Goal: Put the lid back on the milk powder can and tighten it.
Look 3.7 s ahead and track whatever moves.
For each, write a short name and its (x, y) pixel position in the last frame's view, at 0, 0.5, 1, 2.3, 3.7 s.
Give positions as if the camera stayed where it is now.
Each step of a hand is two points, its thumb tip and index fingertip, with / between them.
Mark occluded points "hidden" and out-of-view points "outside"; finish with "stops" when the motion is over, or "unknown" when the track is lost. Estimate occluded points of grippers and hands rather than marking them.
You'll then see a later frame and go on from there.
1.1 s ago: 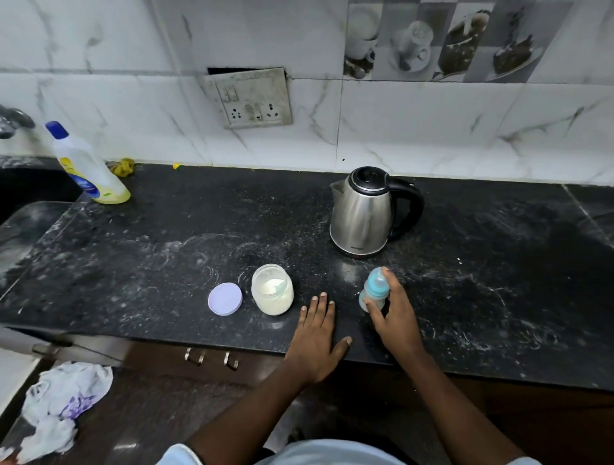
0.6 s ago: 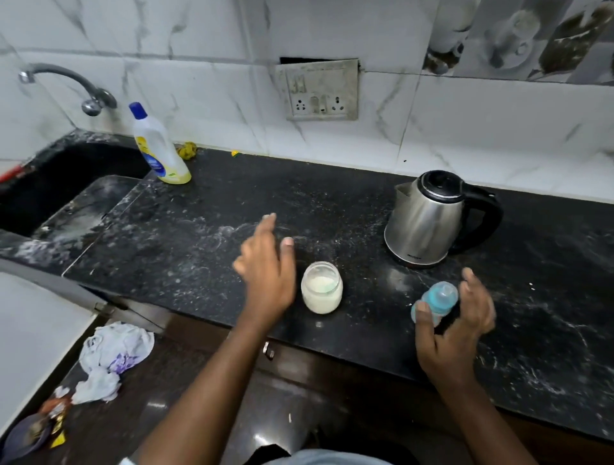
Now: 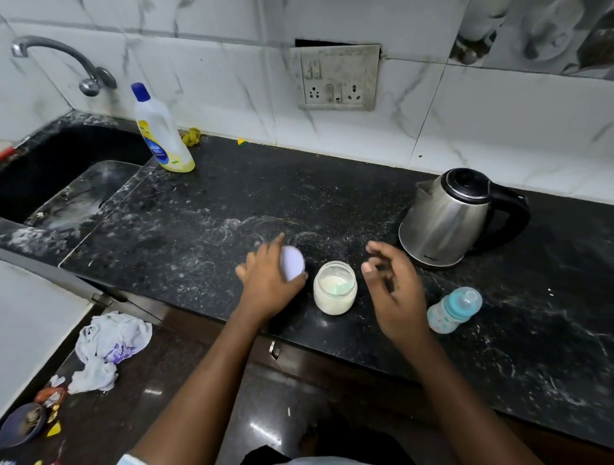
round lavender lid: (290, 263) (363, 253) (332, 280) stops
left hand: (307, 273)/(283, 232) (359, 295)/(338, 217) (348, 309)/(334, 270) (340, 310)/(334, 272) (342, 312)/(336, 278)
right hand: (367, 264)/(368, 242) (355, 270)/(361, 221) (344, 296)/(313, 264) (323, 294)/(316, 270) (318, 297)/(318, 262)

